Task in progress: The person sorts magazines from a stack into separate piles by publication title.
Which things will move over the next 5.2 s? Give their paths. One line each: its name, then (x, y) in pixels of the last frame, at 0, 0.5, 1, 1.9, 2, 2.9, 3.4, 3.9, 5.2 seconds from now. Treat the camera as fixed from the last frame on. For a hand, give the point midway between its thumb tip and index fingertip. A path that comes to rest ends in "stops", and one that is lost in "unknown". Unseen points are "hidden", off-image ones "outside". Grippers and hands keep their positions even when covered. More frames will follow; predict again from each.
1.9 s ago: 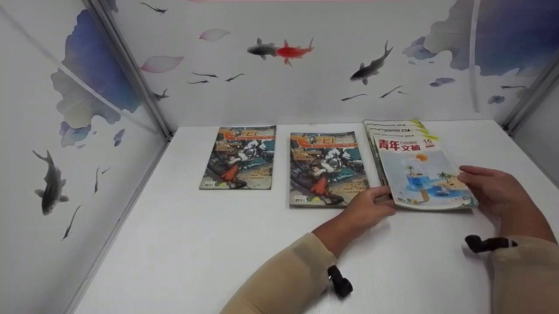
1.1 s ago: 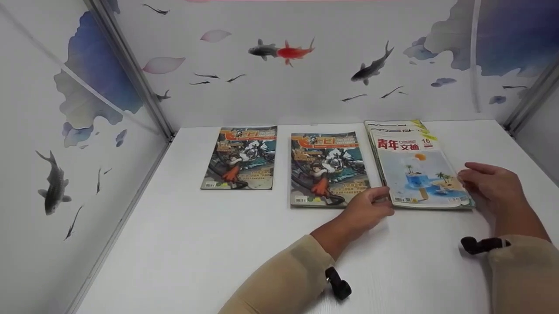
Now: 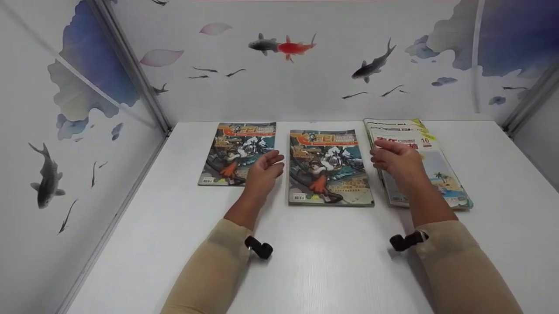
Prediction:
comic magazine with orange title: (328, 167) (328, 167) (328, 167) (329, 166) (329, 165) (323, 152) (284, 157) (239, 160) (235, 168)
left hand: (287, 159) (287, 166) (292, 174) (297, 178) (297, 177) (288, 174) (250, 176) (206, 181) (194, 177)
right hand: (376, 147) (371, 156) (369, 164) (368, 164) (368, 164) (363, 161) (325, 167) (278, 172) (273, 175)

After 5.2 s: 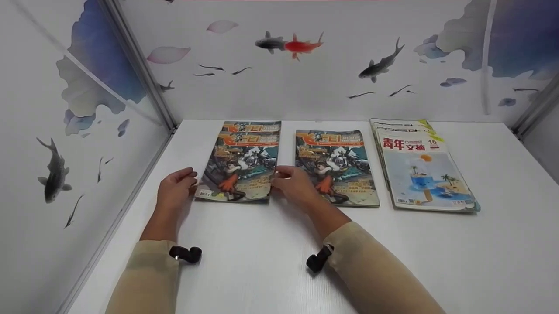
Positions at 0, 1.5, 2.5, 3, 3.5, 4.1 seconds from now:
left hand: (199, 174) (301, 169) (298, 177) stops
right hand: (278, 174) (377, 162) (375, 173) stops

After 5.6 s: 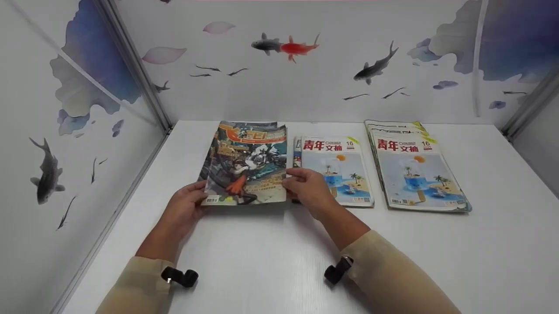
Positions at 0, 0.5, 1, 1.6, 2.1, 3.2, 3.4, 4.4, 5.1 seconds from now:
comic magazine with orange title: (247, 164) (233, 172) (232, 179) stops
white magazine with beach cover: (335, 170) (335, 170) (335, 170) (335, 170) (335, 170) (335, 170) (335, 170) (337, 172) (336, 158)
left hand: (214, 187) (197, 193) (196, 193) (193, 184) (244, 170) (306, 170) (305, 170) (313, 177) (306, 172)
right hand: (288, 177) (269, 183) (269, 193) (272, 184) (310, 170) (371, 167) stops

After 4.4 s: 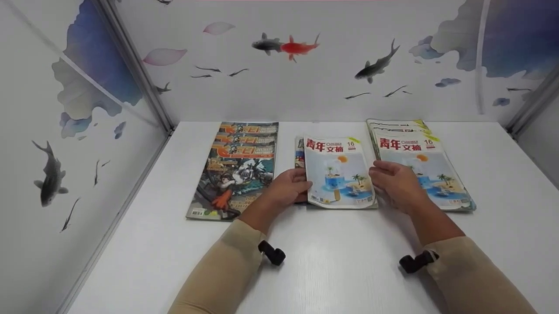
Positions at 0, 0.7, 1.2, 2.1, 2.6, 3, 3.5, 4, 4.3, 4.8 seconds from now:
white magazine with beach cover: (339, 172) (338, 158) (349, 163) (433, 173) (431, 184) stops
left hand: (315, 177) (308, 173) (319, 175) (400, 198) (399, 206) (398, 205) (399, 205) (397, 204) (388, 198) (339, 176)
right hand: (374, 168) (374, 167) (385, 165) (468, 172) (466, 181) (466, 182) (465, 182) (467, 182) (471, 168) (401, 166)

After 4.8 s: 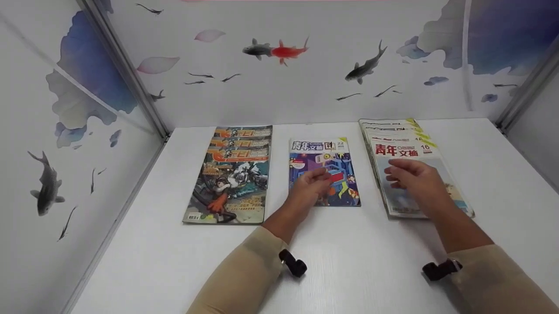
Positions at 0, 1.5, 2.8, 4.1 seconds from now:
magazine with colorful purple cover: (325, 169) (325, 169) (324, 165) (373, 170)
left hand: (332, 175) (293, 172) (297, 176) (341, 181)
right hand: (392, 164) (358, 172) (363, 168) (409, 166)

